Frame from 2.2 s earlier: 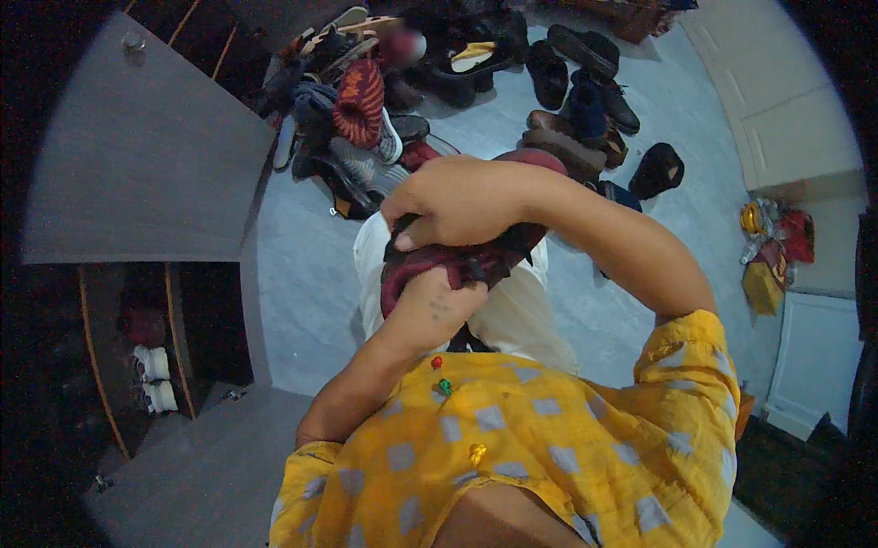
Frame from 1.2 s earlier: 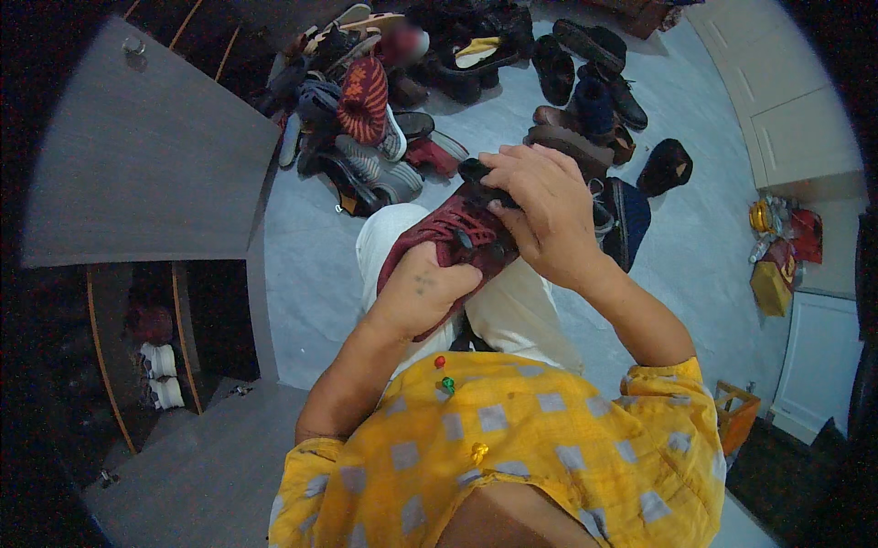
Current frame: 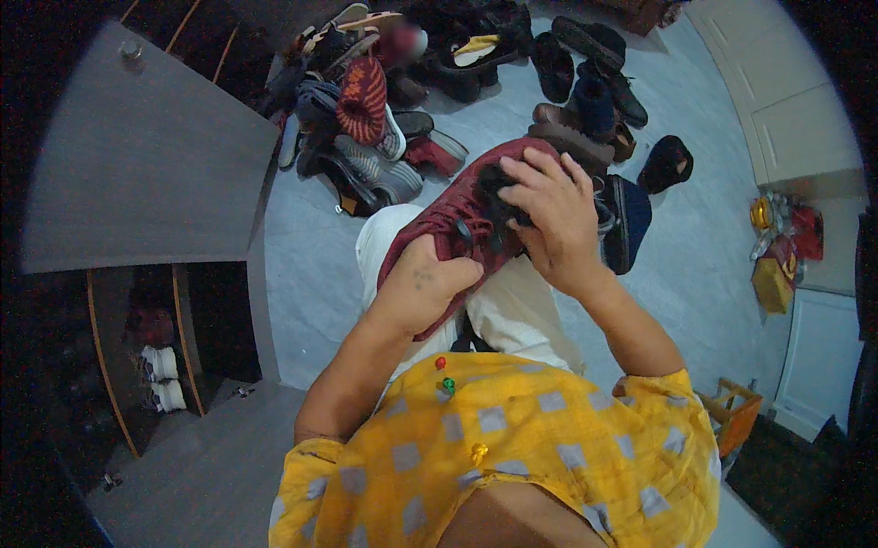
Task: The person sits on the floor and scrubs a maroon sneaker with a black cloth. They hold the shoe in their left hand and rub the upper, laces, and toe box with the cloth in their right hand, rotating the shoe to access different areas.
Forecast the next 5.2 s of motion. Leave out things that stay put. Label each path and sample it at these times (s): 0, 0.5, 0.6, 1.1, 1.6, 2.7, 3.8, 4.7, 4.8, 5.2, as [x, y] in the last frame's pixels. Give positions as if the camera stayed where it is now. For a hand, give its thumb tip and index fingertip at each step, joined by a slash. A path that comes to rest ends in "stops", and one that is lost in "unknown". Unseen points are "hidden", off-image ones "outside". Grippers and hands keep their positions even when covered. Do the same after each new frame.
maroon sneaker: [464, 223] [471, 215] [469, 218] [465, 223] [470, 220] [471, 227] [464, 225] [444, 228] stops
black cloth: [501, 195] [516, 115] [520, 122] [497, 200] [516, 116] [503, 137] [478, 110] [462, 179] [458, 157] [456, 125]
left hand: [479, 263]/[496, 224] [495, 270]/[493, 222] [495, 271]/[494, 224] [487, 267]/[498, 238] [483, 265]/[491, 233] [485, 271]/[481, 252] [452, 258]/[464, 214] [440, 249]/[454, 217] stops
right hand: [515, 222]/[507, 194] [511, 119]/[514, 101] [515, 129]/[518, 110] [510, 226]/[502, 197] [513, 120]/[515, 109] [488, 135]/[492, 130] [460, 113]/[468, 103] [469, 204]/[467, 169] [463, 184]/[462, 150] [456, 142]/[457, 117]

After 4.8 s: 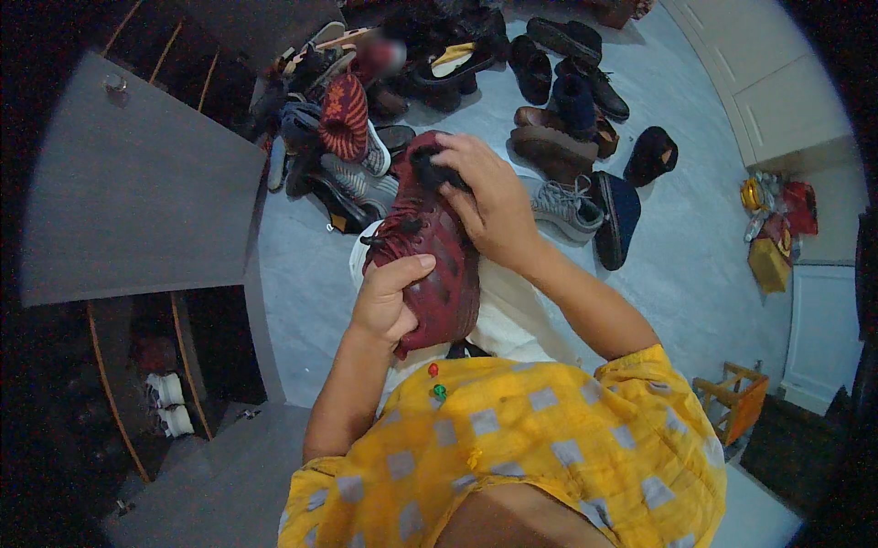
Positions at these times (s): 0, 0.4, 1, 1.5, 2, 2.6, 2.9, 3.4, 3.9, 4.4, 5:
maroon sneaker: [431, 238] [433, 241] [427, 245] [428, 240] [426, 219] [432, 242] [428, 241] [421, 280] [420, 239] stops
black cloth: [436, 169] [432, 138] [421, 220] [412, 180] [428, 263] [431, 150] [420, 180] [410, 236] [417, 146] [436, 207] [412, 157]
left hand: [428, 261]/[438, 228] [428, 265]/[436, 229] [426, 261]/[432, 225] [424, 255]/[429, 222] [388, 232]/[420, 218] [434, 265]/[435, 228] [420, 263]/[424, 228] [394, 257]/[409, 230] [402, 260]/[413, 225] stops
right hand: [443, 194]/[440, 161] [434, 154]/[433, 129] [444, 236]/[427, 208] [428, 202]/[416, 173] [441, 298]/[424, 270] [441, 173]/[435, 146] [432, 207]/[425, 179] [432, 250]/[416, 229] [421, 162]/[421, 140] [452, 231]/[439, 200] [422, 173]/[416, 151]

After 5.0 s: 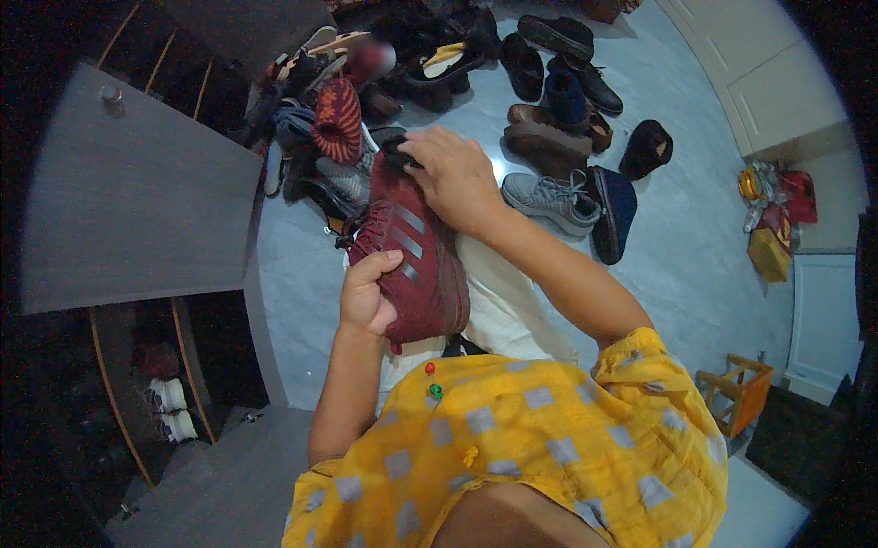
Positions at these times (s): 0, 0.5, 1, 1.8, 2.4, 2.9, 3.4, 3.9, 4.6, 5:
black cloth: [402, 156] [445, 227] [430, 211] [469, 240] [453, 232] [399, 182] [385, 166] [398, 214] [385, 165] [393, 190]
right hand: [412, 173]/[405, 150] [455, 258]/[437, 230] [449, 224]/[435, 201] [467, 279]/[451, 253] [452, 254]/[436, 212] [414, 203]/[398, 177] [395, 180]/[390, 165] [415, 229]/[402, 206] [397, 181]/[393, 159] [408, 209]/[400, 181]

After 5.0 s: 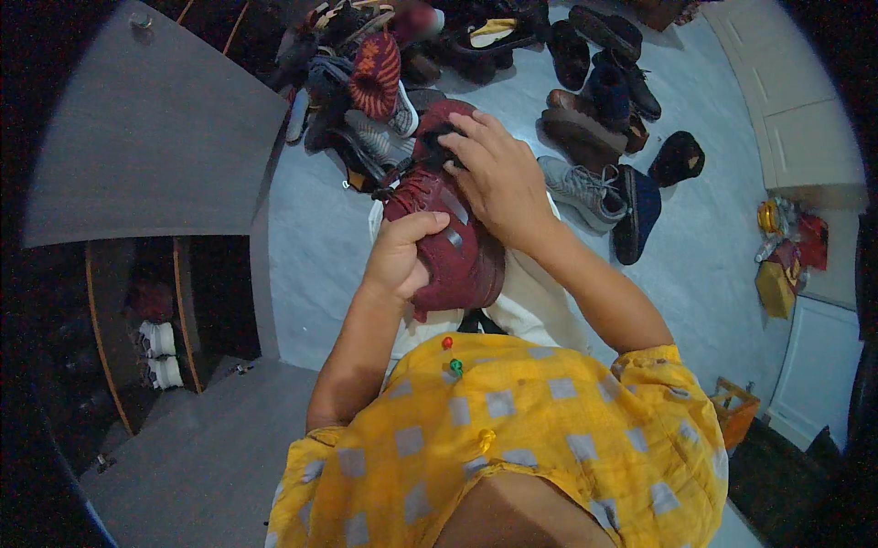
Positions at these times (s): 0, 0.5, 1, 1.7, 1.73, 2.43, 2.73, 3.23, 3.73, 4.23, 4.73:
maroon sneaker: [446, 204] [451, 200] [452, 206] [450, 202] [451, 202] [448, 226] [450, 216] [449, 259] [450, 257] [483, 187] [465, 209]
black cloth: [439, 148] [431, 100] [462, 111] [435, 106] [434, 104] [416, 179] [492, 133] [501, 168] [491, 176] [609, 120] [538, 128]
left hand: [442, 216]/[450, 191] [440, 217]/[454, 188] [447, 224]/[459, 195] [441, 220]/[453, 194] [442, 219]/[454, 194] [441, 221]/[445, 186] [442, 221]/[449, 190] [440, 222]/[444, 191] [438, 219]/[439, 188] [493, 269]/[491, 236] [484, 278]/[468, 282]
right hand: [452, 171]/[449, 140] [427, 110]/[431, 96] [462, 125]/[460, 105] [434, 116]/[433, 103] [434, 117]/[434, 104] [425, 195]/[421, 179] [414, 158]/[414, 154] [418, 207]/[415, 193] [392, 211]/[391, 198] [625, 64]/[600, 36] [536, 131]/[531, 109]

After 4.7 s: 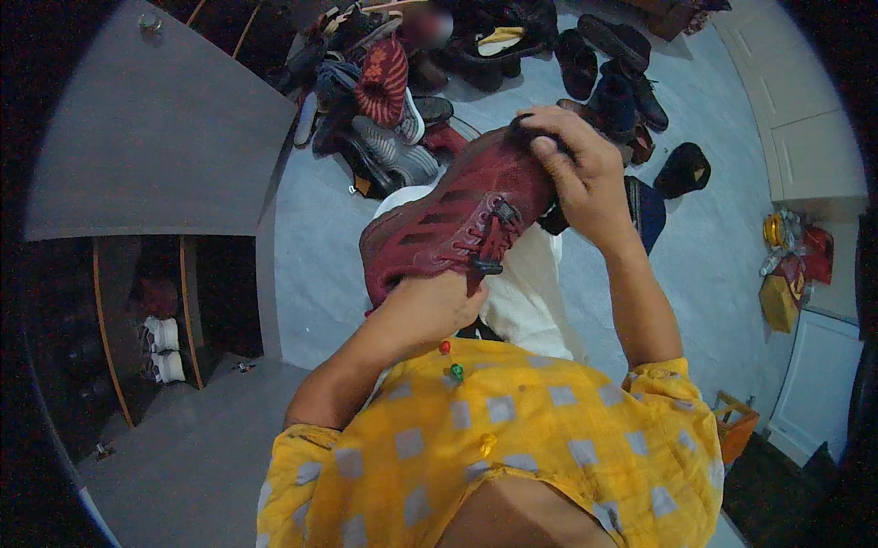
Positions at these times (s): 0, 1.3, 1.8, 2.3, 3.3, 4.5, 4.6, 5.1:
maroon sneaker: [464, 219] [458, 240] [459, 255] [454, 257] [468, 231] [459, 201] [463, 192] [473, 180]
black cloth: [535, 141] [453, 184] [447, 214] [445, 213] [494, 149] [471, 141] [480, 127] [573, 109]
left hand: [480, 288]/[465, 291] [495, 301]/[464, 304] [497, 303]/[493, 291] [496, 310]/[488, 308] [502, 301]/[479, 303] [475, 253]/[470, 226] [474, 251]/[480, 205] [472, 237]/[485, 191]
right hand: [533, 144]/[528, 121] [456, 189]/[465, 172] [459, 218]/[463, 197] [444, 219]/[453, 203] [509, 169]/[505, 147] [495, 147]/[493, 117] [495, 147]/[493, 118] [568, 90]/[567, 73]

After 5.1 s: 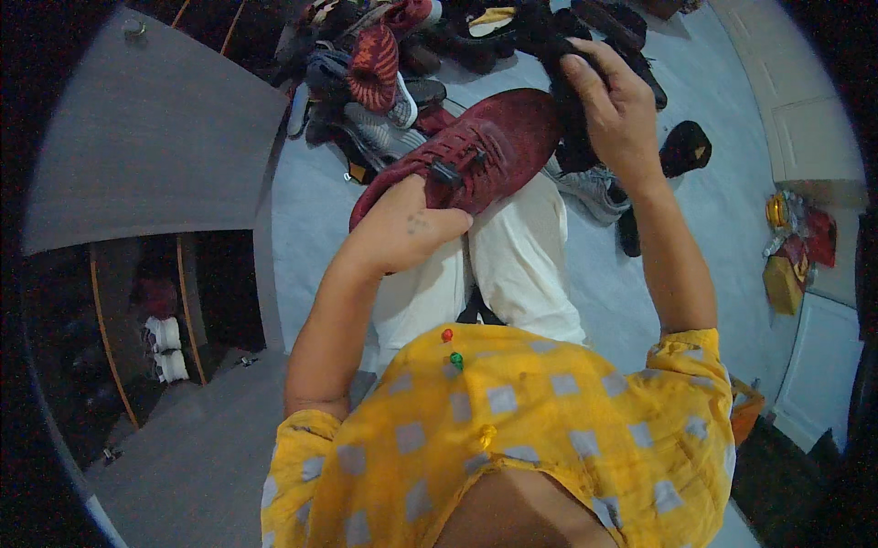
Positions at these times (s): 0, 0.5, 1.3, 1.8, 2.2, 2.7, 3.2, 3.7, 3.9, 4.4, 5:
black cloth: [565, 82] [503, 115] [508, 105] [534, 137] [520, 163] [498, 107] [537, 117] [554, 134] [537, 108] [552, 92] [548, 120]
right hand: [559, 63]/[558, 47] [516, 144]/[515, 120] [526, 122]/[523, 105] [541, 147]/[544, 124] [523, 175]/[524, 155] [509, 130]/[509, 110] [532, 122]/[537, 101] [549, 133]/[552, 113] [538, 131]/[538, 109] [546, 89]/[552, 71] [553, 110]/[552, 102]

